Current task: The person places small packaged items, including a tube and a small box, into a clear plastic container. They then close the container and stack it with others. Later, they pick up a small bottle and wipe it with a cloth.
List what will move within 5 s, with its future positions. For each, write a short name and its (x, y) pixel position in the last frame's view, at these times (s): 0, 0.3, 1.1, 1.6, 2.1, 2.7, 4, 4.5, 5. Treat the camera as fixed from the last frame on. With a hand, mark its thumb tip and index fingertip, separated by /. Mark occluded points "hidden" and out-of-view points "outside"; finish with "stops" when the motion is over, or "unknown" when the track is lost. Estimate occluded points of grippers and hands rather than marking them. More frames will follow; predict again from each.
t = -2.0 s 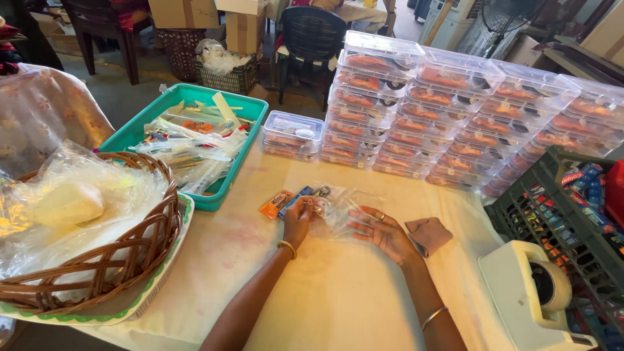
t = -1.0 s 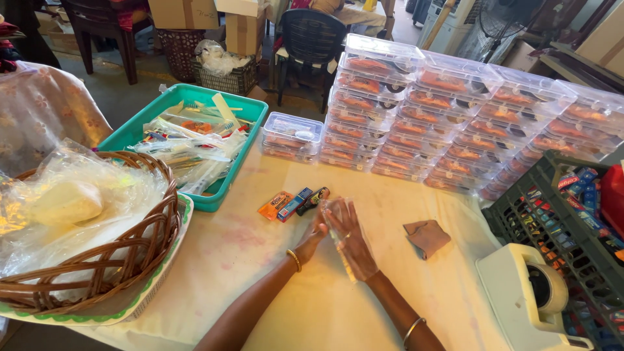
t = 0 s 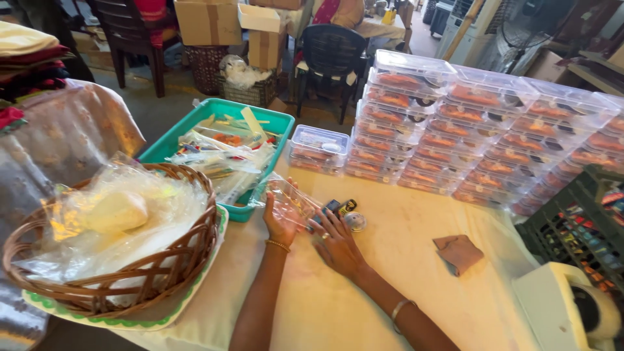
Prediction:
clear plastic bag: (286, 202) (289, 200) (329, 209) (326, 209) (330, 210) (352, 213) (366, 243) (362, 232) (366, 238)
small Colgate toothpaste box: (328, 210) (328, 210) (387, 223) (390, 216) (385, 217) (384, 214) (376, 223) (376, 220) (374, 218)
small dark green bottle: (344, 209) (344, 209) (406, 222) stops
left hand: (268, 194)/(275, 180) (274, 195)/(282, 180) (318, 200)/(320, 193) (311, 199)/(322, 195) (317, 198)/(326, 193) (346, 209)/(360, 197) (355, 226)/(354, 217) (346, 211)/(347, 208) (351, 220)/(352, 209)
right hand: (315, 244)/(311, 220) (307, 231)/(312, 220) (377, 239)/(388, 224) (408, 226)/(403, 221) (401, 227)/(398, 221) (389, 232)/(407, 216) (383, 235)/(396, 233) (385, 232)/(395, 223) (397, 231)/(393, 228)

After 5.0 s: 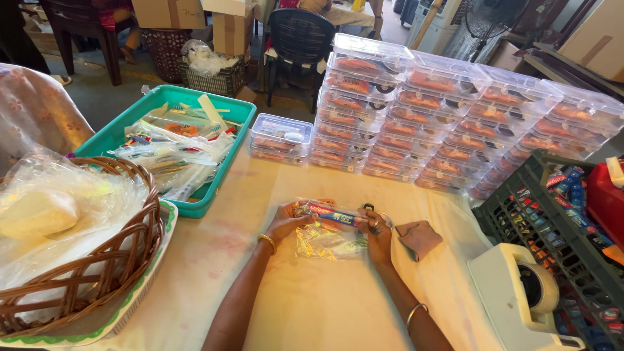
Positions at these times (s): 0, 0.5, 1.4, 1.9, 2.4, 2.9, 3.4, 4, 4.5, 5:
clear plastic bag: (330, 232) (329, 235) (327, 242) (325, 230) (301, 186) (309, 191) (319, 214) (321, 225) stops
small Colgate toothpaste box: (332, 214) (334, 213) (328, 217) (322, 209) (283, 179) (292, 182) (310, 199) (317, 207) (318, 200) (317, 201)
small dark green bottle: (367, 212) (367, 212) (367, 212) (367, 212) (367, 212) (359, 220) (372, 202) (344, 222) (335, 211) (319, 212)
left hand: (314, 216)/(314, 203) (315, 216)/(315, 206) (318, 219)/(320, 209) (313, 211)/(312, 199) (275, 189)/(282, 184) (282, 190)/(286, 189) (304, 203)/(300, 200) (312, 211)/(308, 207) (316, 215)/(313, 203) (316, 216)/(311, 204)
right hand: (360, 223)/(356, 221) (350, 225)/(358, 206) (345, 234)/(355, 222) (349, 227)/(368, 210) (331, 242)/(334, 236) (354, 231)/(366, 218) (388, 212)/(384, 206) (371, 215)/(361, 217) (362, 218)/(361, 212) (348, 227)/(346, 213)

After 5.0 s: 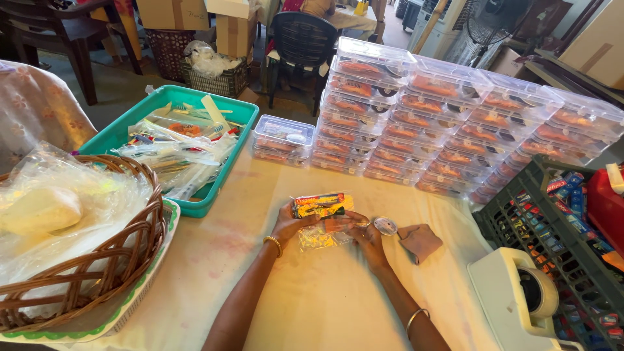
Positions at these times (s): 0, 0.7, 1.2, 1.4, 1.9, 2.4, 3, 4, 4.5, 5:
clear plastic bag: (326, 221) (314, 198) (317, 200) (316, 201) (319, 214) (319, 221) (323, 221) (317, 218) (322, 217) (315, 216)
small Colgate toothpaste box: (319, 201) (301, 183) (301, 184) (303, 185) (313, 195) (315, 202) (312, 203) (312, 203) (319, 205) (318, 205)
small dark green bottle: (322, 212) (302, 195) (303, 196) (305, 197) (313, 207) (314, 212) (313, 212) (310, 213) (318, 215) (310, 213)
orange packet: (333, 224) (331, 219) (338, 223) (339, 221) (367, 207) (352, 223) (332, 228) (299, 228) (309, 230) (298, 225)
left hand: (318, 216)/(313, 203) (302, 202)/(296, 192) (303, 202)/(298, 193) (305, 203)/(297, 193) (312, 214)/(307, 199) (316, 218)/(302, 193) (308, 208)/(278, 180) (293, 200)/(290, 190) (322, 222)/(311, 198) (344, 260)/(338, 244)
right hand: (350, 227)/(347, 213) (333, 231)/(348, 215) (340, 232)/(353, 219) (346, 227)/(352, 224) (377, 216)/(380, 214) (369, 218)/(374, 211) (359, 217)/(356, 220) (331, 238)/(335, 232) (358, 215)/(358, 213) (361, 217)/(368, 210)

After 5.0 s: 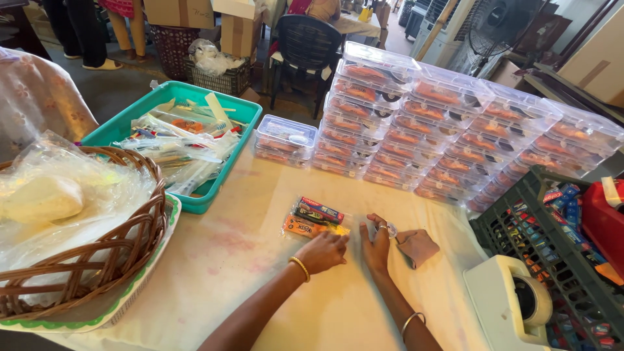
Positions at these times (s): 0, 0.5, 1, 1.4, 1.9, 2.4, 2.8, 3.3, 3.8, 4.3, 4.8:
clear plastic bag: (317, 220) (319, 226) (340, 234) (343, 228) (347, 229) (346, 229) (344, 227) (340, 225) stops
small Colgate toothpaste box: (321, 210) (327, 217) (353, 232) (363, 229) (363, 231) (361, 233) (359, 231) (352, 231) stops
small dark green bottle: (313, 216) (319, 224) (334, 228) (348, 231) (347, 233) (346, 233) (345, 230) (338, 228) stops
orange packet: (305, 228) (305, 232) (318, 233) (329, 233) (330, 232) (329, 231) (327, 228) (323, 224) stops
left hand: (344, 265)/(339, 250) (346, 250)/(347, 243) (337, 229)/(345, 224) (318, 206)/(323, 204) (329, 213)/(330, 208) (328, 213)/(330, 210) (322, 209)/(326, 206) (315, 206)/(319, 205) (311, 195)/(307, 197) (317, 201)/(315, 190) (317, 204)/(319, 196)
right hand: (363, 223)/(370, 217) (360, 239)/(362, 205) (349, 246)/(352, 224) (366, 228)/(371, 217) (378, 223)/(378, 215) (379, 223)/(379, 215) (379, 223)/(380, 219) (375, 228)/(372, 224) (376, 229)/(372, 225) (377, 226)/(375, 223) (369, 228)/(374, 223)

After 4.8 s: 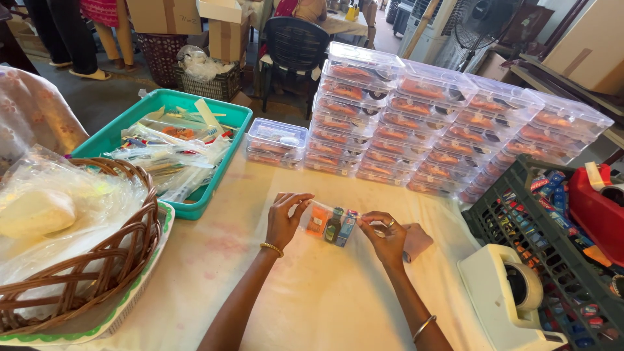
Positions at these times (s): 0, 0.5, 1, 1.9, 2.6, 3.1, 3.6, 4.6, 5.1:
small Colgate toothpaste box: (346, 227) (351, 217) (347, 215) (351, 211) stops
small dark green bottle: (332, 226) (337, 214) (336, 214) (340, 211) stops
orange packet: (317, 221) (321, 212) (320, 213) (325, 210) stops
clear plastic container with hinged lid: hidden hidden hidden hidden outside outside (458, 237) (326, 204) (324, 215)
left hand: (308, 202)/(310, 194) (305, 204)/(307, 200) (304, 225)/(309, 221) (309, 232)/(313, 224) (315, 229)/(312, 220) (321, 234)/(322, 222) (328, 244)/(318, 200) (316, 217)/(289, 174) (309, 222)/(302, 174)
right hand: (362, 223)/(366, 218) (359, 224)/(366, 207) (358, 235)/(357, 230) (382, 274)/(380, 263) outside outside (508, 235)/(547, 224) (351, 229)/(362, 212) (381, 217)/(363, 214)

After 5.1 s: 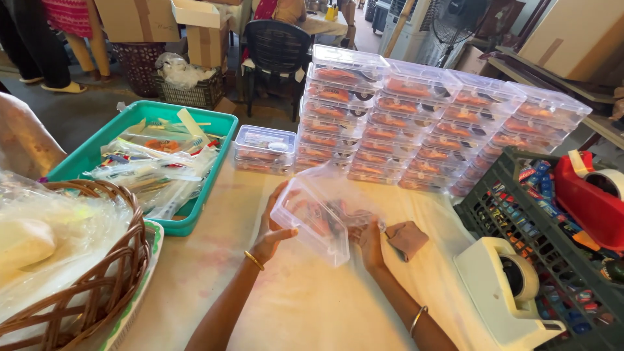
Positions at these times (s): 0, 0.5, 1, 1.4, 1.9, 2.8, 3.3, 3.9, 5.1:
clear plastic bag: (326, 216) (326, 216) (326, 216) (325, 219) (338, 226) (343, 225) (385, 208) (365, 207) (325, 237)
small Colgate toothpaste box: (340, 214) (340, 214) (340, 214) (337, 211) (344, 212) (344, 210) (391, 191) (366, 189) (325, 220)
small dark green bottle: (330, 216) (330, 216) (330, 216) (327, 214) (338, 220) (342, 218) (387, 200) (364, 198) (324, 233)
orange packet: (314, 215) (314, 215) (314, 215) (314, 223) (334, 236) (341, 234) (381, 216) (364, 218) (326, 249)
clear plastic container with hinged lid: (312, 222) (327, 253) (287, 214) (283, 207) (283, 204) (283, 212) (302, 234) (327, 239) (327, 239)
left hand: (297, 231)/(287, 181) (297, 235)/(309, 206) (254, 208)/(263, 188) (251, 209)/(257, 197) (252, 209)/(255, 197) (254, 205)/(244, 205) (272, 219)/(270, 223) (291, 213)/(283, 202) (296, 213)/(292, 207)
right hand: (370, 220)/(352, 218) (387, 208)/(369, 227) (345, 228)/(346, 228) (327, 246)/(315, 238) (380, 222)/(381, 223) (364, 224)/(363, 224) (410, 213)/(410, 214) (395, 212)/(393, 212) (348, 232)/(358, 220)

